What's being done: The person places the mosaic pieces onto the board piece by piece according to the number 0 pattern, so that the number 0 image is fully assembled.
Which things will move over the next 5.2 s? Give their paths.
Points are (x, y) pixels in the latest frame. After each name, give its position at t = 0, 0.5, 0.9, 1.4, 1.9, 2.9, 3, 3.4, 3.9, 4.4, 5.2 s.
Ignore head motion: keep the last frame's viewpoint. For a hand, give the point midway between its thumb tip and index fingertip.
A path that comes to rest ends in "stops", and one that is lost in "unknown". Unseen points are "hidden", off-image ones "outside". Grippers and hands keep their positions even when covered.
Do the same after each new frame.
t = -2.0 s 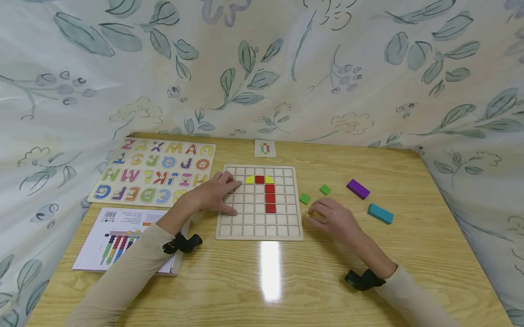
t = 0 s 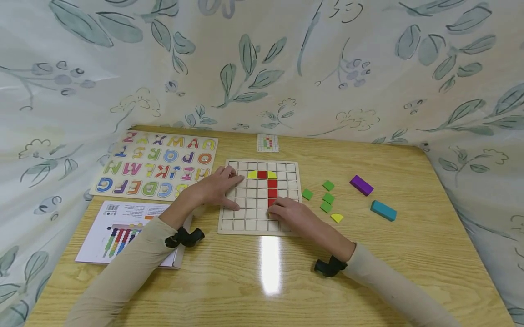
green square tile: (326, 207) (326, 207) (326, 207) (326, 207) (326, 207) (321, 209) (320, 209) (301, 211) (263, 216) stops
right hand: (271, 218) (271, 217) (272, 220) (304, 214) (338, 214) (324, 220) (324, 219) (304, 215) (265, 219) (262, 219) (273, 213)

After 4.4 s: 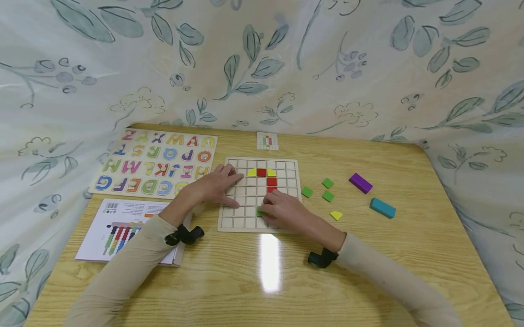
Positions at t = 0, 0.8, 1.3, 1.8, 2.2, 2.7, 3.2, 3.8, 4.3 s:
yellow quarter-circle tile: (336, 215) (336, 215) (336, 215) (337, 214) (336, 214) (335, 213) (332, 214) (334, 213) (299, 208)
right hand: (262, 216) (273, 210) (335, 213) (337, 215) (338, 215) (337, 216) (336, 215) (334, 218) (300, 211)

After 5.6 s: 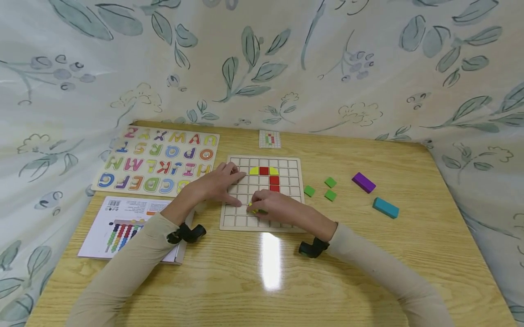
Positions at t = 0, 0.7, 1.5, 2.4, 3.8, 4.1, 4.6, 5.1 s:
green square tile: (331, 182) (331, 182) (331, 182) (331, 182) (330, 182) (331, 182) (330, 182) (317, 182)
right hand: (253, 216) (254, 216) (254, 215) (333, 179) (331, 182) (332, 184) (331, 184) (316, 183)

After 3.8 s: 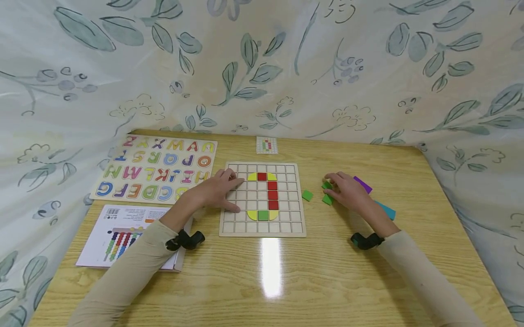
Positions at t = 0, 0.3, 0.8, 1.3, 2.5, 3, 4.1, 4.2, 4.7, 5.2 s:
green square tile: (327, 185) (328, 186) (328, 185) (315, 186) (251, 187) (252, 186) stops
right hand: (328, 185) (329, 188) (328, 188) (313, 187) (251, 189) (252, 186) (255, 189) (262, 190) (326, 196) (330, 196)

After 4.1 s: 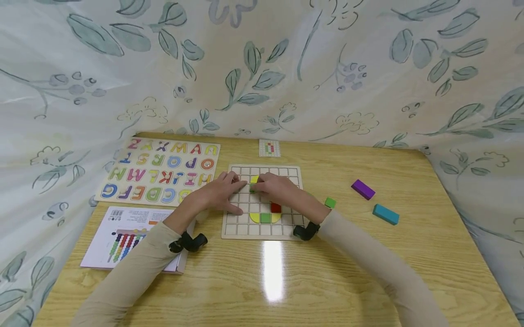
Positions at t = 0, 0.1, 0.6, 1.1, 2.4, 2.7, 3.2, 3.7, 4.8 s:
green square tile: (330, 203) (330, 203) (330, 203) (330, 202) (330, 203) (330, 204) (330, 205) (329, 204) (302, 200)
right hand: (257, 193) (263, 194) (327, 201) (331, 201) (332, 204) (332, 207) (331, 207) (332, 207) (301, 204)

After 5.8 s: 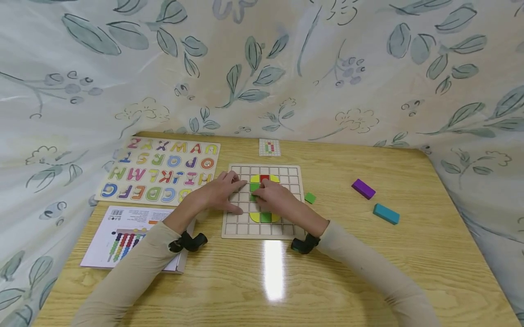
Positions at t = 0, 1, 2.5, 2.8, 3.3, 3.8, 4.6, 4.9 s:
green square tile: (310, 198) (310, 198) (310, 198) (310, 198) (310, 198) (310, 198) (261, 207) (254, 207)
right hand: (256, 199) (254, 198) (254, 203) (262, 200) (312, 195) (311, 203) (262, 209) (254, 210)

